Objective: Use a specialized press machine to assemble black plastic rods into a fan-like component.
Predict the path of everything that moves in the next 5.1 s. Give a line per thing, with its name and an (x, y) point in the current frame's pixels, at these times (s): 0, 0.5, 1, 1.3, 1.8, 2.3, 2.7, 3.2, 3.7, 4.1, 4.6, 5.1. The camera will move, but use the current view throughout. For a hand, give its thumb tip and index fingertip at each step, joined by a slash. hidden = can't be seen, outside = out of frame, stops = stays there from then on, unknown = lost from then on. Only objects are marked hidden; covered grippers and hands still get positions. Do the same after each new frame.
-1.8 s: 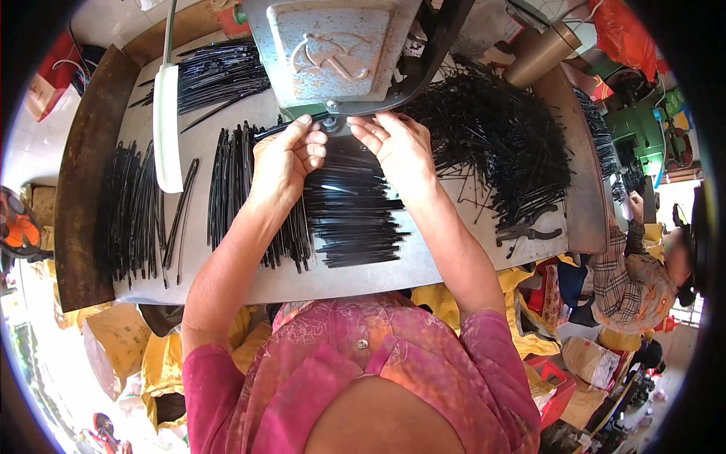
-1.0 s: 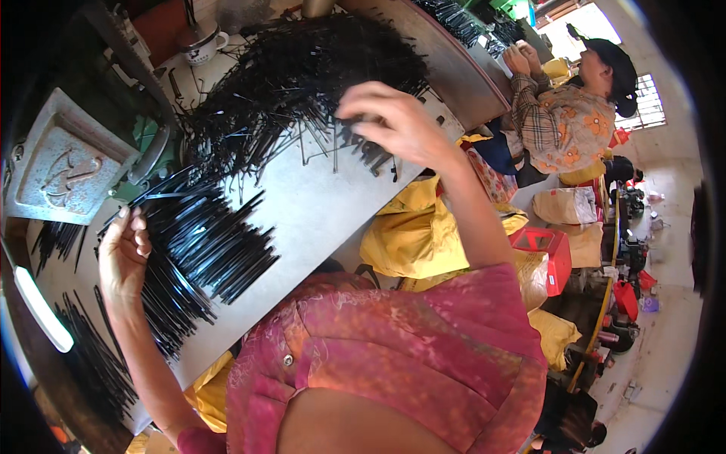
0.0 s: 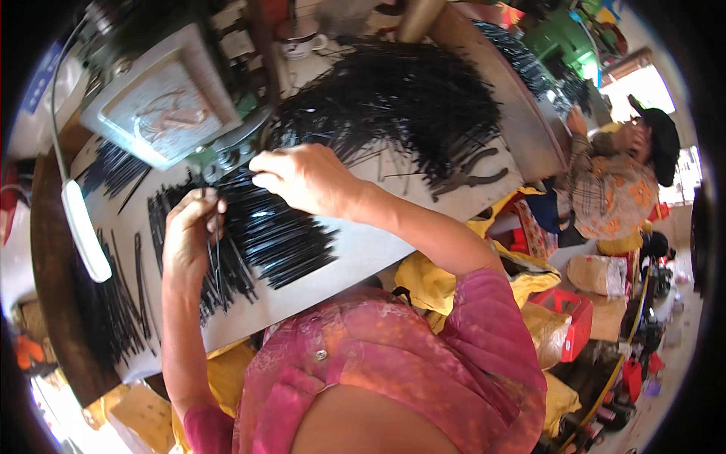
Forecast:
hinged black rib assembly: (213, 233) (215, 237) (217, 236) (217, 236) (216, 235) (222, 229) (222, 230) (173, 242) (131, 297) stops
thin black wire rod: hidden (307, 201) (307, 199) (303, 202) (289, 217) (267, 224) (254, 225) (194, 262) (143, 296) stops
short black link rod: hidden hidden hidden hidden hidden hidden hidden hidden hidden hidden (286, 152) (271, 156)
left hand: (211, 197)/(214, 193) (224, 189)/(223, 192) (226, 184)/(223, 186) (227, 184)/(224, 187) (224, 190)/(223, 202) (229, 176)/(230, 187) (229, 174)/(221, 178) (189, 209)/(182, 203) (246, 223)/(247, 213) (241, 201)/(244, 193) (259, 215)/(255, 208) (250, 206)/(243, 203)
right hand: (262, 182)/(261, 168) (244, 157)/(244, 166) (240, 156)/(241, 168) (238, 158)/(242, 171) (239, 166)/(243, 177) (231, 158)/(238, 174) (232, 161)/(234, 173) (331, 125)/(329, 128) (331, 174)/(323, 171) (303, 151)/(303, 143) (274, 142)/(275, 147) (271, 147)/(272, 153)

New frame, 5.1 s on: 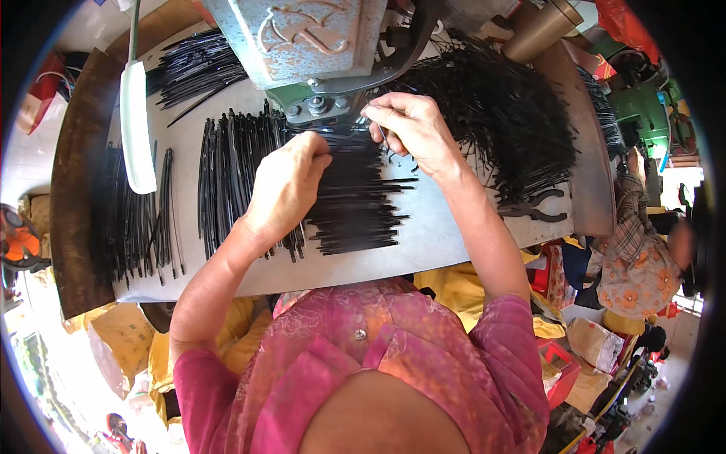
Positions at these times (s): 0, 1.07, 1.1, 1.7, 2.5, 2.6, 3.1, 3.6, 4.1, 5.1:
black channel rod: (329, 132) (300, 111) (299, 111) (301, 112) (393, 112) (396, 111) (377, 98) (371, 96) (370, 97) (341, 131)
short black link rod: (365, 117) (336, 105) (335, 104) (328, 110) hidden hidden hidden hidden hidden hidden
long black rib rod: hidden hidden hidden hidden (201, 208) (197, 205) (289, 121) (292, 120) (291, 113) (297, 186)
left hand: (327, 159)/(320, 153) (293, 123)/(298, 107) (294, 123)/(300, 107) (286, 129)/(294, 114) (193, 157)/(190, 158) (187, 150)/(187, 149) (282, 137)/(286, 115) (286, 136)/(289, 115) (278, 137)/(289, 113) (317, 164)/(314, 177)
right hand: (371, 109)/(367, 115) (341, 111)/(334, 112) (341, 111)/(334, 112) (332, 113)/(330, 115) (395, 100)/(392, 112) (400, 95)/(396, 107) (364, 99)/(356, 97) (357, 93)/(349, 87) (355, 96)/(350, 88) (336, 131)/(330, 133)

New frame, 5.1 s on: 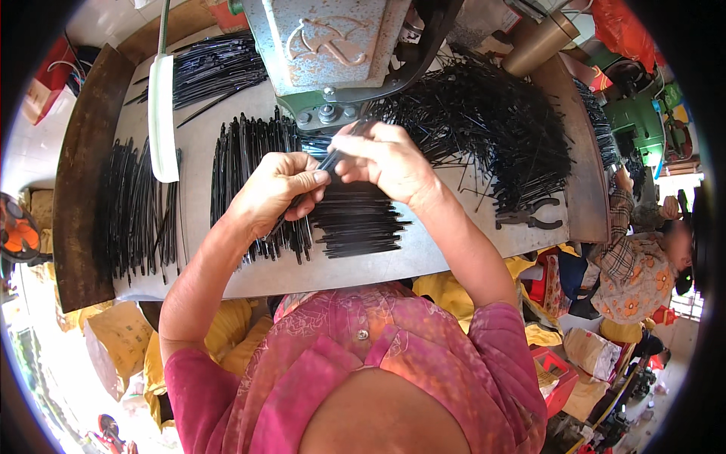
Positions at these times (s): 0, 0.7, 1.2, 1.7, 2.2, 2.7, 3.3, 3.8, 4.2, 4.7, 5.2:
black channel rod: (349, 138) (341, 105) (340, 106) (322, 108) (303, 165) (283, 185) (301, 177) (302, 179) (302, 180) (298, 182) (314, 176)
long black rib rod: (306, 190) (291, 107) (290, 111) (323, 104) (331, 160) (305, 170) (282, 172) (281, 173) (281, 174) (277, 171) (291, 175)
thin black wire rod: hidden hidden hidden hidden (523, 159) (480, 164) (394, 178) (394, 178) (393, 180) (378, 187) (352, 188)
left hand: (326, 169)/(322, 181) (300, 102)/(311, 114) (304, 105)/(313, 113) (287, 104)/(295, 109) (287, 119)/(290, 119) (294, 135)/(295, 134) (313, 134)/(312, 134) unknown
right hand: (345, 138)/(339, 140) (384, 91)/(367, 92) (384, 93)/(371, 94) (401, 101)/(394, 103) (537, 134)/(537, 128) (390, 136)/(388, 126) (343, 117)/(341, 126) (340, 113)/(342, 126) (340, 114)/(340, 126) (342, 124)/(339, 132) (333, 113)/(335, 131)

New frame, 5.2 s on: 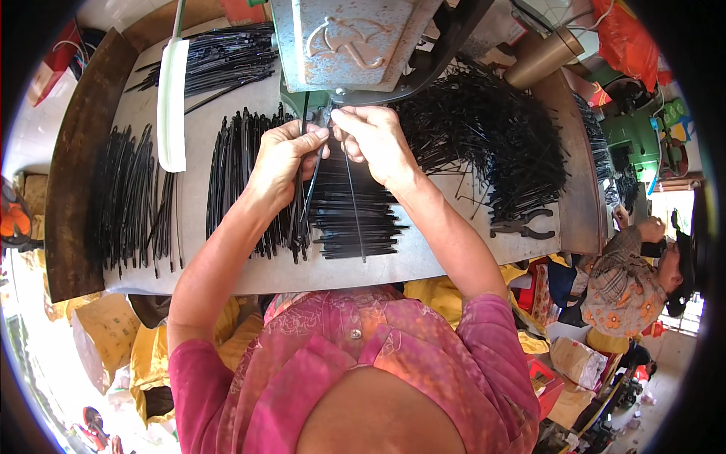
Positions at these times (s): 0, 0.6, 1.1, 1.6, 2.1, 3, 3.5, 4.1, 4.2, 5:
long black rib rod: (299, 173) (299, 179) (197, 199) (197, 199) (197, 199) hidden hidden hidden hidden hidden
thin black wire rod: (352, 190) (324, 187) hidden hidden hidden hidden hidden hidden hidden hidden
black channel rod: hidden hidden hidden hidden (332, 158) (314, 137) (335, 131) (328, 132) (330, 131) (320, 147)
left hand: (326, 130)/(324, 137) (325, 128)/(313, 126) (190, 148)/(184, 130) (339, 199)/(347, 187) (327, 169)/(326, 164) (312, 146)/(313, 146) (331, 134)/(327, 136) (323, 131)/(325, 130) (321, 125)/(324, 127) (317, 155)/(310, 158)
right hand: (338, 114)/(338, 131) (375, 115)/(370, 121) (429, 143)/(428, 135) (422, 161)/(425, 156) (438, 157)/(437, 157) (425, 168)/(418, 162) (364, 147)/(364, 141) (364, 154)/(366, 148) (351, 155)/(352, 150) (338, 175)/(335, 169)

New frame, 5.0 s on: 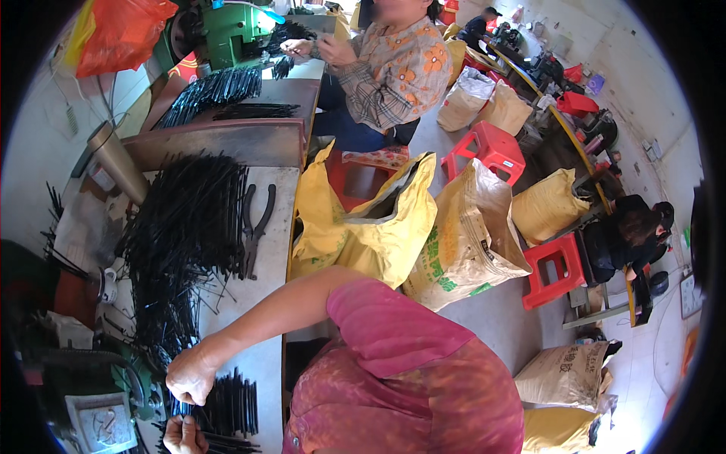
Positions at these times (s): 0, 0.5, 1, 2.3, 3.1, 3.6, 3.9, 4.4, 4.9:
black channel rod: (181, 414) (180, 416) (165, 414) (161, 411) (191, 371) (183, 392) (181, 390) (180, 392) (176, 401)
short black link rod: (185, 403) (185, 392) (154, 379) (156, 381) hidden hidden hidden hidden hidden
long black rib rod: hidden hidden hidden hidden hidden (168, 435) (165, 417) (165, 416) (191, 427)
left hand: (187, 419)/(190, 422) (186, 419)/(190, 422) (173, 421)/(166, 415) (175, 419)/(166, 414) outside (174, 440)/(165, 436) (172, 419)/(160, 413) (170, 417)/(159, 410) (196, 430)/(206, 433)
right hand: (204, 403)/(200, 402) (184, 389)/(181, 391) (151, 369)/(152, 372) (152, 369)/(151, 371) (165, 363)/(172, 365) (159, 393)/(171, 393) (158, 394)/(171, 393) (158, 396)/(170, 397) (164, 403)/(172, 404)

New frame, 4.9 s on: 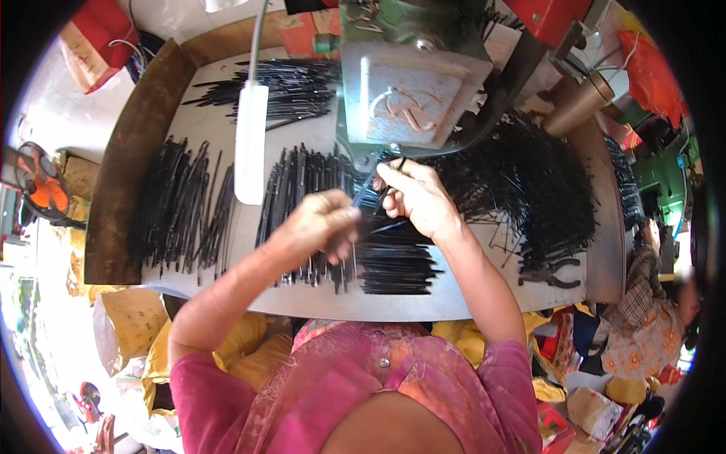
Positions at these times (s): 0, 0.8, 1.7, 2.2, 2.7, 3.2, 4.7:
black channel rod: (388, 185) (403, 154) (387, 151) (393, 157) (355, 210) (358, 216) hidden
long black rib rod: (357, 202) (350, 153) (346, 147) (369, 155) (344, 201) (353, 215) hidden
left hand: (357, 210)/(352, 221) (369, 157)/(375, 168) (347, 144)/(355, 152) (349, 145)/(354, 152) (344, 161)/(345, 157) (357, 185)/(357, 181) unknown
right hand: (384, 168)/(380, 178) (436, 146)/(423, 143) (425, 146)/(411, 143) (533, 243)/(528, 233) (518, 243)/(515, 233) (387, 179)/(384, 177) (394, 163)/(388, 169)

